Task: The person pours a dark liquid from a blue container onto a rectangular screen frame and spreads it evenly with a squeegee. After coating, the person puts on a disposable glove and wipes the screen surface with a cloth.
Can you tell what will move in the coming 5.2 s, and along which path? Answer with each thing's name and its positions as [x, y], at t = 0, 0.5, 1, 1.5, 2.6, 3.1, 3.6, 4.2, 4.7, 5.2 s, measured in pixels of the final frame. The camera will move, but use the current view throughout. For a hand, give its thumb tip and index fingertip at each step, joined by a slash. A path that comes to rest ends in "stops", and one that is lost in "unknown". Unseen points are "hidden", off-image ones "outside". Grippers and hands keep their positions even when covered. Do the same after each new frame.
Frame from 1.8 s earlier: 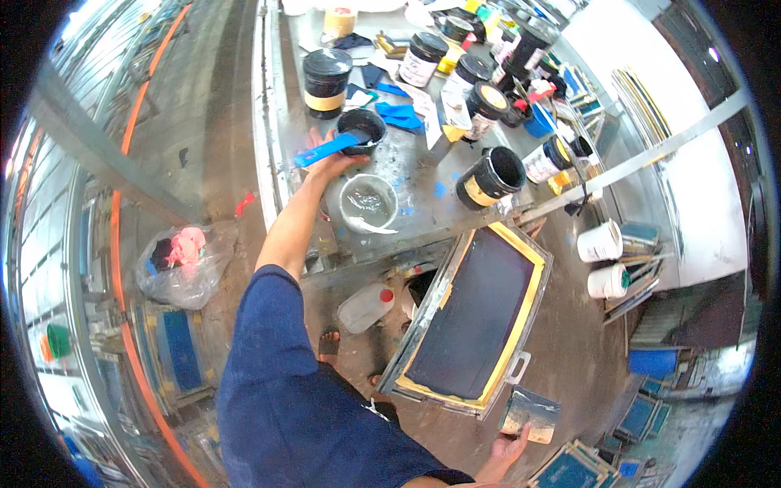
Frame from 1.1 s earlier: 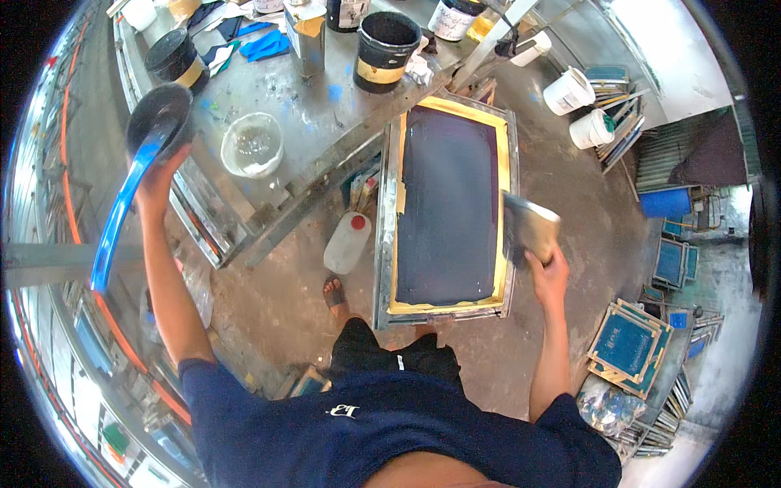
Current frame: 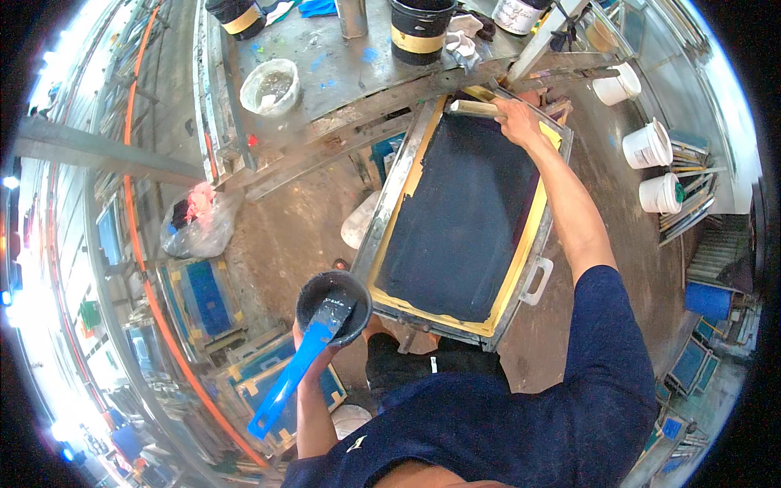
black ink cup with blue spatula: [333, 310] [346, 303] [364, 264] [434, 229] [460, 236] [345, 296] [342, 301] [361, 300] [413, 259] [477, 226]
wooden-handled squeegee: [476, 110] [462, 160] [471, 217] [554, 196] [538, 215] [452, 181] [420, 249] [446, 266] [515, 237] [575, 228]
left hand: [352, 336]/[327, 306] [360, 324]/[348, 301] [387, 290]/[362, 265] [443, 262]/[422, 217] [470, 281]/[460, 242] [372, 325]/[352, 301] [372, 331]/[351, 309] [385, 324]/[363, 302] [425, 289]/[400, 246] [481, 263]/[470, 210]
right hand: [503, 117]/[496, 105] [476, 162]/[471, 158] [483, 214]/[471, 209] [549, 221]/[553, 205] [559, 223]/[559, 209] [468, 182]/[460, 176] [433, 245]/[419, 245] [455, 268]/[444, 269] [527, 256]/[528, 239] [563, 247]/[570, 228]

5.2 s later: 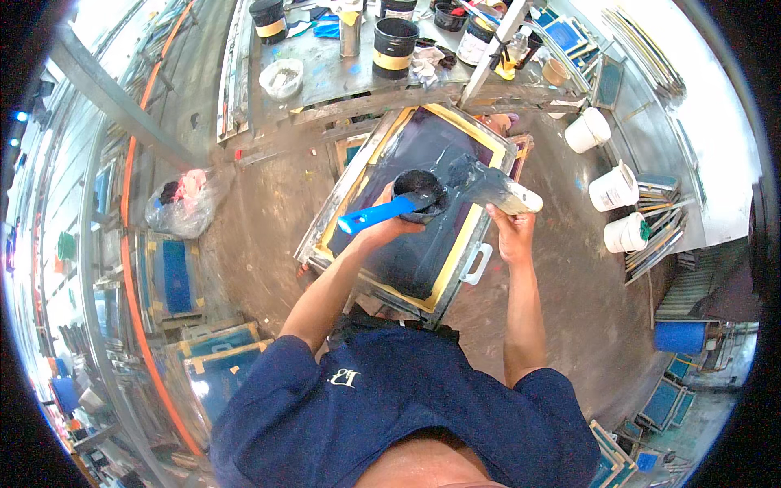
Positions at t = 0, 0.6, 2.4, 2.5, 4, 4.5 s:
black ink cup with blue spatula: [417, 195] [419, 182] [391, 203] [397, 200] [382, 184] [390, 183]
wooden-handled squeegee: [498, 190] [479, 192] [499, 173] [504, 172] [482, 143] [478, 183]
left hand: [421, 228]/[412, 182] [426, 220]/[414, 182] [396, 236]/[382, 194] [402, 232]/[388, 189] [393, 226]/[380, 185] [402, 225]/[386, 176]
right hand: [489, 207]/[495, 192] [487, 202]/[490, 187] [490, 195]/[495, 181] [492, 194]/[498, 179] [473, 166]/[486, 143] [461, 186]/[467, 168]

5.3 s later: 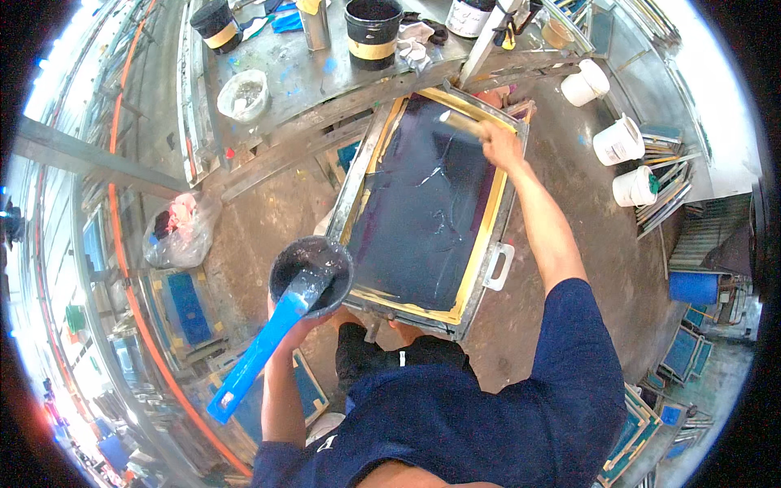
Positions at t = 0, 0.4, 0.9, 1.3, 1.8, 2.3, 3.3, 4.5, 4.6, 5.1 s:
black ink cup with blue spatula: [311, 277] [308, 268] [311, 229] [320, 202] [388, 189] [436, 200] [346, 171] [427, 209] [437, 212] [433, 200]
wooden-handled squeegee: [464, 127] [470, 123] [451, 169] [428, 199] [490, 209] [510, 222] [441, 216] [521, 239] [521, 241] [519, 251]
left hand: [336, 308]/[315, 278] [320, 297]/[309, 275] [313, 255]/[301, 213] [324, 236]/[311, 183] [381, 221]/[387, 171] [426, 240]/[431, 178] [337, 217]/[336, 160] [411, 250]/[418, 181] [419, 251]/[427, 185] [417, 245]/[431, 198]
right hand: [484, 141]/[481, 127] [488, 136]/[486, 124] [455, 187]/[462, 179] [440, 216]/[446, 202] [480, 233]/[496, 218] [487, 248]/[509, 232] [452, 234]/[455, 219] [496, 259]/[517, 247] stops

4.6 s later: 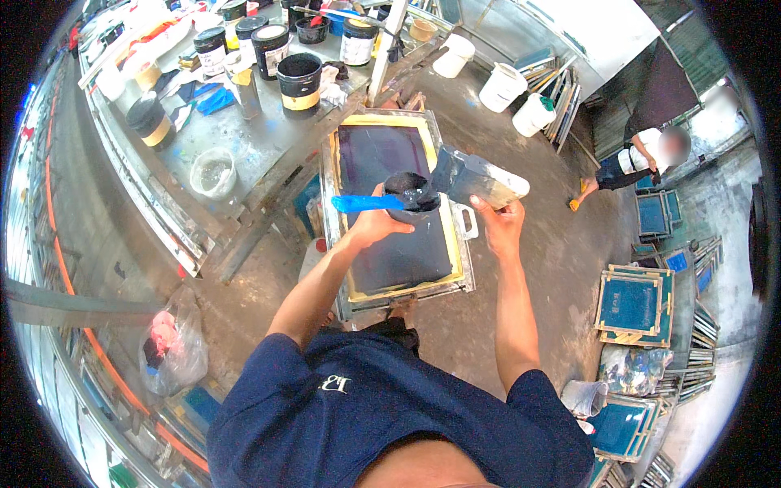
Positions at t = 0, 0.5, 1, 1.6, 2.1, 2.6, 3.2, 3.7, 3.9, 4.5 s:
black ink cup with blue spatula: [411, 198] [410, 186] [374, 174] [395, 178] [365, 226] [365, 304] [409, 352] [451, 336] [461, 318] [450, 306]
wooden-handled squeegee: [481, 179] [484, 183] [472, 162] [468, 166] [402, 183] [356, 169] [388, 250] [397, 263] [415, 267] [418, 239]
left hand: [414, 231]/[394, 184] [416, 221]/[407, 186] [388, 223]/[379, 187] [414, 211]/[392, 172] [397, 250]/[369, 232] [396, 312]/[373, 305] [439, 348]/[413, 354] [472, 309]/[458, 325] [477, 291]/[464, 309] [464, 281]/[450, 305]
right hand: [474, 200]/[482, 186] [474, 196]/[484, 181] [469, 181]/[476, 169] [454, 171]/[460, 157] [416, 178]/[410, 171] [373, 165]/[370, 160] [389, 242]/[381, 250] [395, 253]/[397, 264] [411, 257]/[415, 269] [419, 235]/[420, 236]

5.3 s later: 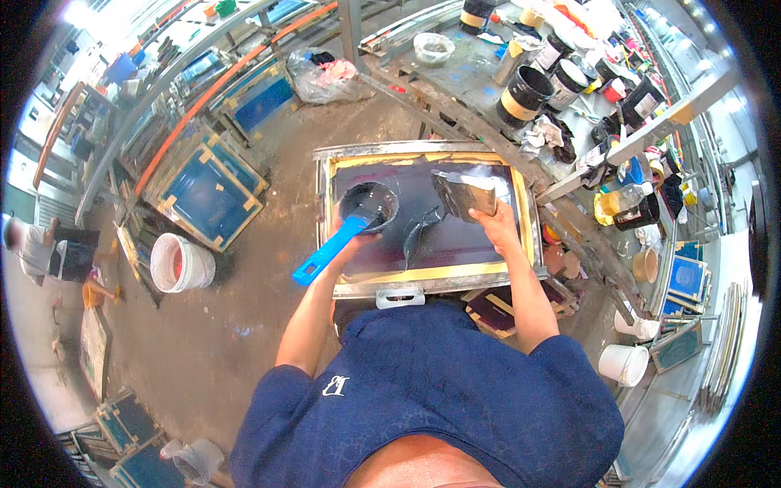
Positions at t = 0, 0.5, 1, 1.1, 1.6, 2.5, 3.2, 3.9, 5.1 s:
black ink cup with blue spatula: [369, 207] [429, 188] [428, 175] [417, 174] [339, 201] [318, 254] [379, 212] [424, 179] [286, 207]
wooden-handled squeegee: [465, 195] [485, 166] [484, 174] [476, 180] [430, 192] [401, 216] [466, 200] [483, 180] [433, 203]
left hand: [378, 233]/[356, 200] [433, 218]/[415, 170] [437, 209]/[416, 160] [433, 209]/[409, 160] [358, 236]/[340, 212] [340, 280]/[329, 263] [385, 245]/[365, 207] [434, 212]/[408, 166] [289, 236]/[287, 220]
right hand: [470, 211]/[472, 196] [481, 186]/[487, 167] [479, 183]/[482, 164] [476, 183]/[478, 165] [449, 192]/[436, 182] [411, 213]/[401, 215] [473, 213]/[475, 197] [479, 193]/[483, 175] [426, 216]/[439, 216]

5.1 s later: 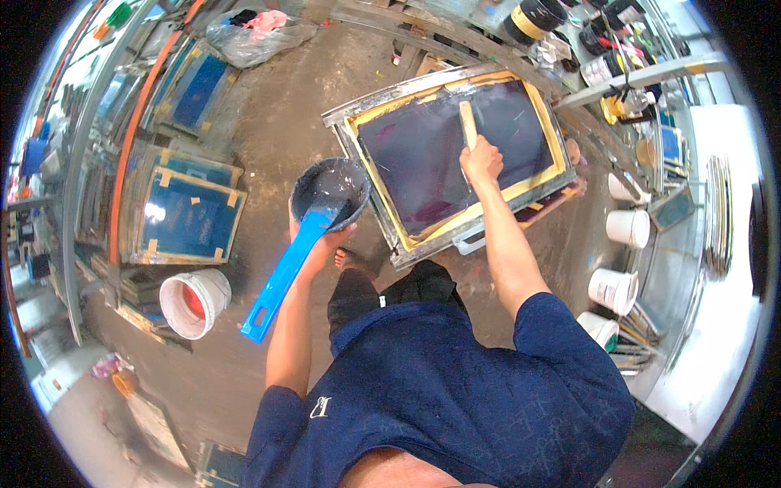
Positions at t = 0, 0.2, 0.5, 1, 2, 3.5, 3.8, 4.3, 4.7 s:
black ink cup with blue spatula: [331, 194] [331, 182] [367, 148] [454, 135] [463, 69] [449, 118] [475, 129] [480, 99] [429, 52]
wooden-handled squeegee: [469, 134] [445, 147] [460, 163] [544, 135] [510, 134] [528, 163] [541, 172] [535, 157] [498, 175]
left hand: [349, 224]/[338, 208] [346, 211]/[332, 191] [373, 185]/[355, 139] [443, 163]/[449, 114] [443, 101]/[458, 54] [432, 141]/[456, 101] [452, 156]/[477, 106] [457, 129]/[477, 92] [409, 82]/[422, 59]
right hand: [466, 149]/[477, 145] [444, 166]/[454, 163] [459, 172]/[468, 165] [530, 154]/[539, 147] [519, 151]/[527, 139] [506, 172]/[525, 172] [515, 173]/[534, 172] [524, 168]/[542, 164] [491, 178]/[503, 184]

